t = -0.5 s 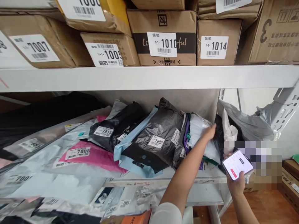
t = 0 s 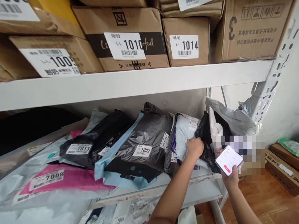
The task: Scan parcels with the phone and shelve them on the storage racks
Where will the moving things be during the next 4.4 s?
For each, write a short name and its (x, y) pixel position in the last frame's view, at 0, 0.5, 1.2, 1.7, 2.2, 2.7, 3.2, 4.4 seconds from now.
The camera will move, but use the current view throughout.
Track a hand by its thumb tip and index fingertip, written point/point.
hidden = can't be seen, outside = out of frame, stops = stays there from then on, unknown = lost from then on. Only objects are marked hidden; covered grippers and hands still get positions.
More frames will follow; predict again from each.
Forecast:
smartphone: hidden (229, 157) (211, 182) (207, 184) (202, 183) (202, 170) (205, 163) (207, 163)
flat black mailer bag: (206, 138) (204, 138) (203, 134) (202, 131) (201, 128) stops
left hand: (201, 138)/(200, 138) (198, 130)/(200, 124) unknown

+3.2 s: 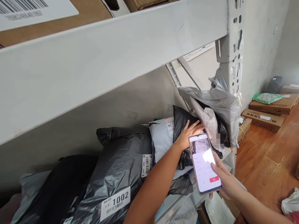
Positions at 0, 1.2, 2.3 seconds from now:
right hand: (209, 163)/(204, 150) (211, 184)/(205, 150) (212, 185)/(205, 151)

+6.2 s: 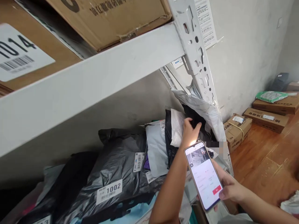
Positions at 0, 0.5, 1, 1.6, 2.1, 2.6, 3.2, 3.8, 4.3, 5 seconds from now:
smartphone: (204, 175) (212, 166) (204, 159) (205, 157) (207, 158) (208, 159) (214, 154) (231, 152) (209, 197) outside
crumpled black mailer bag: (196, 123) (192, 121) (190, 121) (190, 122) (190, 122) (191, 122) (195, 125) (196, 121) (199, 126) (199, 126)
left hand: (197, 125)/(191, 121) (191, 129)/(191, 119) (187, 131)/(190, 122) (185, 132)/(190, 123) (185, 133)/(190, 123) (191, 134)/(193, 124) (192, 126)/(186, 116) (198, 133)/(191, 124) (189, 203)/(207, 189) outside
right hand: (218, 201)/(200, 157) (220, 187)/(208, 154) (207, 179)/(203, 146) (206, 178)/(207, 146) (208, 180)/(207, 147) (210, 183)/(207, 148) (216, 174)/(213, 146) (236, 161)/(231, 144) (212, 204)/(209, 186) outside

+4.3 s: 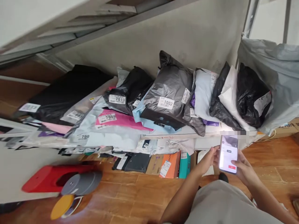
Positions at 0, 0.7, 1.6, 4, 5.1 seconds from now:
smartphone: (228, 154) (179, 187) (190, 193) hidden hidden
left hand: (214, 147)/(226, 149) (167, 183)/(185, 176) (177, 197)/(194, 181) unknown
right hand: (231, 160)/(231, 148) (179, 186)/(185, 179) (189, 207)/(199, 187) unknown

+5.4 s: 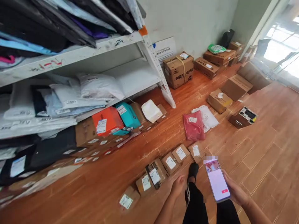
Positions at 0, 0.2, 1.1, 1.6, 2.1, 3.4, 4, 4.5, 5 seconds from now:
smartphone: (217, 179) (212, 168) (199, 163) (198, 159) (199, 159) (200, 161) stops
left hand: (187, 177)/(186, 176) (192, 183)/(191, 181) (190, 167)/(191, 165) (192, 171)/(193, 170) stops
right hand: (223, 175)/(214, 170) (215, 163)/(210, 162) (202, 164)/(198, 160) (200, 162)/(196, 155) (201, 165)/(197, 154) (201, 166)/(199, 158) (201, 167)/(199, 155) (203, 167)/(199, 157) (202, 167)/(198, 158)

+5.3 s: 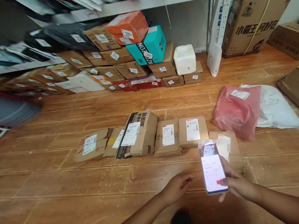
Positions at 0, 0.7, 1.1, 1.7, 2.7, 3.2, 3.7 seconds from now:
smartphone: (213, 167) (191, 150) (191, 151) (194, 150) (154, 160) (154, 155) (157, 154)
left hand: (191, 183)/(196, 182) (186, 183)/(192, 181) (187, 184)/(193, 182) (188, 183)/(195, 180) (164, 204)/(172, 198) (162, 204)/(171, 197) (163, 203)/(172, 196)
right hand: (218, 186)/(211, 154) (190, 160)/(192, 139) (190, 162)/(192, 140) (197, 169)/(197, 138) (155, 160)/(159, 150) (153, 153)/(157, 145) (156, 168)/(160, 146)

